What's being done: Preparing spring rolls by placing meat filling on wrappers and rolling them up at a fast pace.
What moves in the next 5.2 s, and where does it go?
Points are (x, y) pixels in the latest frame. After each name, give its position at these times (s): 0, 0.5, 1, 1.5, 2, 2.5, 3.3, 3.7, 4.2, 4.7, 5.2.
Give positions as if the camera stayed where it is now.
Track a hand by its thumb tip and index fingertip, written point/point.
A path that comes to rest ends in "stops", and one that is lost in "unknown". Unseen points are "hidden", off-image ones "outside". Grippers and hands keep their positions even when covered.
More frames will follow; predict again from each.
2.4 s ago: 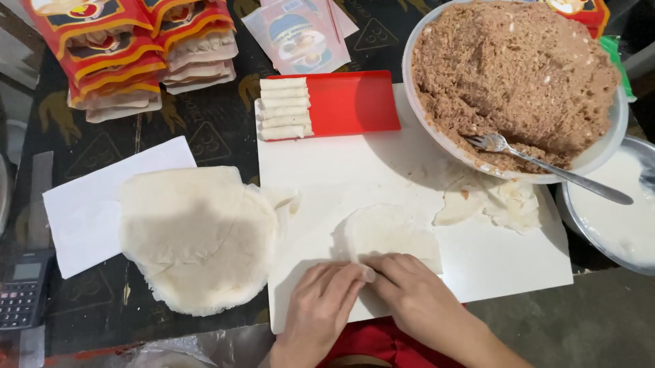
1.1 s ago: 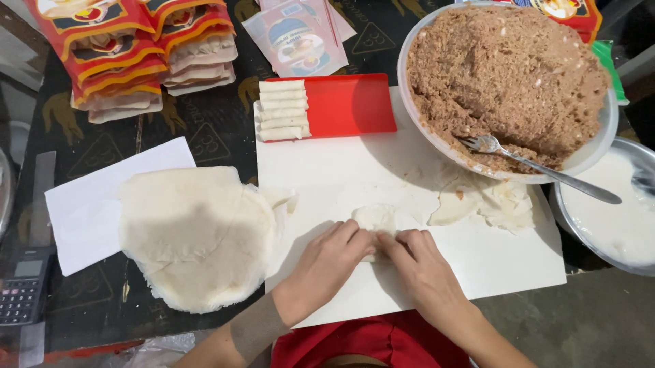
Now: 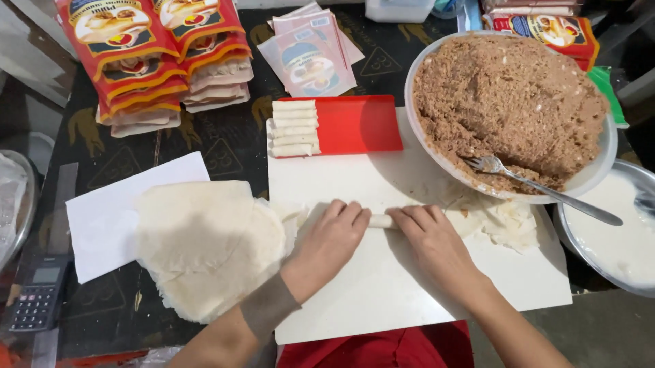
spring roll wrapper / roll: (379, 221) (355, 185) (330, 152) stops
spring roll wrapper / roll: (208, 245) (208, 245) (208, 245) (206, 243) (294, 292) (371, 262) (359, 272) (391, 280) (392, 304) (366, 263) (385, 270)
spring roll wrapper / roll: hidden hidden hidden hidden hidden hidden hidden (329, 288) (229, 267) stops
left hand: (357, 223)/(366, 214) (314, 155)/(312, 139) (299, 166)/(288, 135) (222, 245)/(214, 243) (256, 246)/(258, 240) (317, 266)/(305, 228) (327, 277)/(324, 248) (317, 248)/(315, 245) (355, 314)/(341, 227) (371, 308)/(388, 304) (393, 311)/(404, 300)
right hand: (407, 226)/(393, 214) (382, 193)/(374, 185) (356, 157)/(343, 129) (274, 257)/(250, 251) (338, 175)/(310, 172) (424, 231)/(421, 211) (388, 258)/(385, 246) (406, 236)/(406, 225) (400, 285)/(402, 293) (457, 256)/(442, 237) (597, 283)/(617, 254)

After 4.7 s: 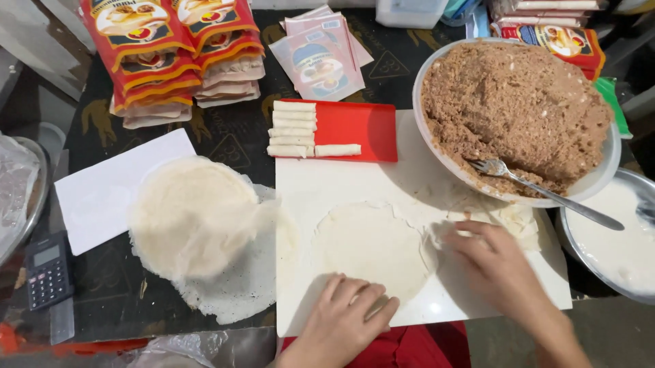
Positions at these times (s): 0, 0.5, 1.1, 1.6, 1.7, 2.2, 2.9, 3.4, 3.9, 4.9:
spring roll wrapper / roll: (372, 256) (381, 265) (381, 282) (372, 287) (372, 287) (376, 287) stops
metal fork: (547, 192) (547, 192) (547, 192) (547, 192) (547, 192) (547, 192) (547, 192) (546, 179) (544, 191) (440, 311)
left hand: (374, 303)/(391, 299) (395, 308)/(407, 297) (397, 334)/(389, 317) (377, 317)/(378, 330) (376, 314)/(378, 329) (377, 315)/(386, 324) (380, 311)/(391, 315) (380, 306)/(388, 317) (359, 305)/(376, 312) (354, 313)/(360, 303)
right hand: (460, 257)/(446, 237) (598, 290)/(619, 261) (580, 271)/(617, 260) (384, 274)/(371, 230) (382, 299)/(357, 254) (361, 285)/(347, 234) (519, 234)/(546, 216) (601, 209)/(556, 171) (554, 198)/(539, 183) (483, 331)/(431, 303)

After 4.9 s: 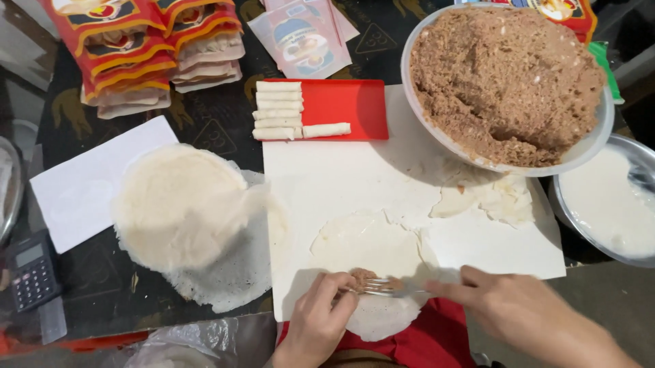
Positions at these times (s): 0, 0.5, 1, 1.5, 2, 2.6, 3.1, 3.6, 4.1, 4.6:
spring roll wrapper / roll: (372, 271) (370, 270) (377, 249) (370, 257) (378, 260) (363, 259) (362, 252) (360, 245) (355, 234) (354, 222)
metal fork: (435, 289) (477, 260) (538, 157) stops
left hand: (349, 296)/(355, 286) (348, 291)/(366, 296) (368, 250)/(365, 236) (360, 291)/(359, 289) (352, 299)/(355, 297) (373, 297)/(372, 290) (367, 278)/(357, 275) (352, 258)/(344, 254) (334, 236)/(340, 222) (324, 240)/(338, 213)
right hand: (478, 306)/(426, 282) (509, 278)/(470, 252) (407, 264)/(393, 235) (397, 290)/(378, 281) (364, 310)/(354, 294) (399, 323)/(381, 287) (387, 278)/(373, 265) (379, 259)/(373, 241) (383, 239)/(368, 215) (386, 240)/(368, 211)

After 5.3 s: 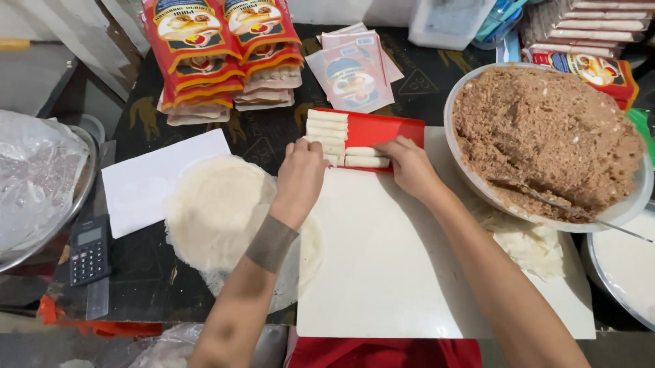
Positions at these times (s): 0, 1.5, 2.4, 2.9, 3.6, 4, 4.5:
spring roll wrapper / roll: (266, 252) (409, 268) (404, 288) (395, 294) (399, 294) stops
metal fork: (569, 210) (569, 210) (569, 210) (569, 210) (569, 210) (569, 210) (570, 168)
left hand: (325, 165)/(315, 152) (408, 337)/(401, 321) (401, 334)/(416, 331) (399, 330)/(401, 335) (402, 334)/(412, 334) (406, 329)/(409, 333) (397, 321)/(405, 328)
right hand: (390, 155)/(377, 148) (601, 319)/(619, 293) unknown

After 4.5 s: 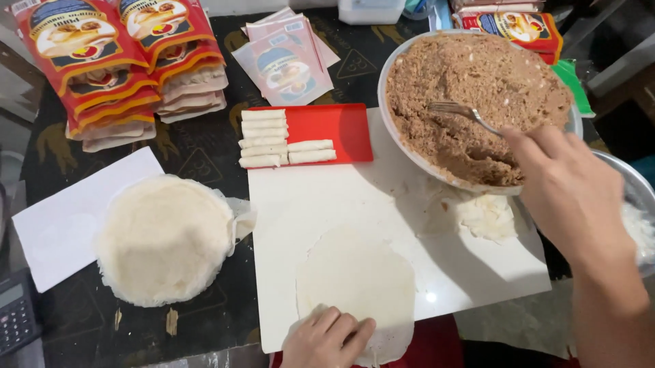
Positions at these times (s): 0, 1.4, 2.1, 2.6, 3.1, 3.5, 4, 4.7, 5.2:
spring roll wrapper / roll: (356, 294) (352, 293) (350, 292) (351, 298) (360, 272) (349, 267) (342, 269) (356, 270) (351, 266)
metal fork: (501, 133) (430, 296) (427, 294) (419, 299) (520, 165) (513, 188) stops
left hand: (358, 318)/(366, 324) (334, 306)/(334, 314) (334, 309)/(342, 300) (350, 333)/(359, 334) (351, 283)/(347, 272) (356, 287)/(350, 268) (323, 313)/(303, 289) (343, 306)/(347, 307) (356, 290)/(353, 279)
right hand: (539, 164)/(504, 137) (469, 313)/(430, 287) (447, 307)/(411, 287) (448, 306)/(401, 284) (544, 199)/(517, 166) (362, 292)/(359, 262) (372, 298)/(345, 280) (420, 302)/(388, 284) (368, 293)/(362, 280)

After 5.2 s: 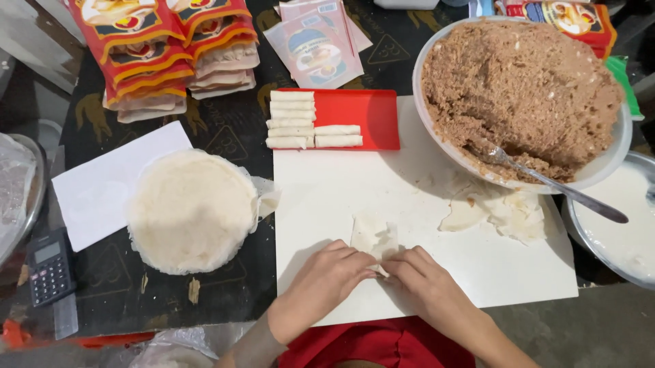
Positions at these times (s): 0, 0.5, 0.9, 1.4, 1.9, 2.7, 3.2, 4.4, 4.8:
spring roll wrapper / roll: (376, 248) (375, 243) (376, 227) (380, 210) (347, 124) (338, 118) stops
spring roll wrapper with small hole: (192, 211) (192, 211) (192, 211) (192, 211) (192, 211) (279, 232) (358, 240) (372, 269) (374, 281)
left hand: (376, 274)/(374, 263) (365, 259)/(358, 252) (351, 232)/(359, 225) (380, 228)/(369, 188) (308, 153)/(300, 130) (232, 211)/(238, 222) (295, 225)/(301, 225) (366, 310)/(386, 299) (379, 315)/(386, 315)
right hand: (388, 278)/(383, 265) (395, 266)/(388, 246) (400, 248)/(391, 226) (374, 242)/(392, 190) (370, 135)/(363, 126) (297, 231)/(283, 179) (397, 209)/(406, 209) (612, 275)/(631, 265) (420, 281)/(416, 228)

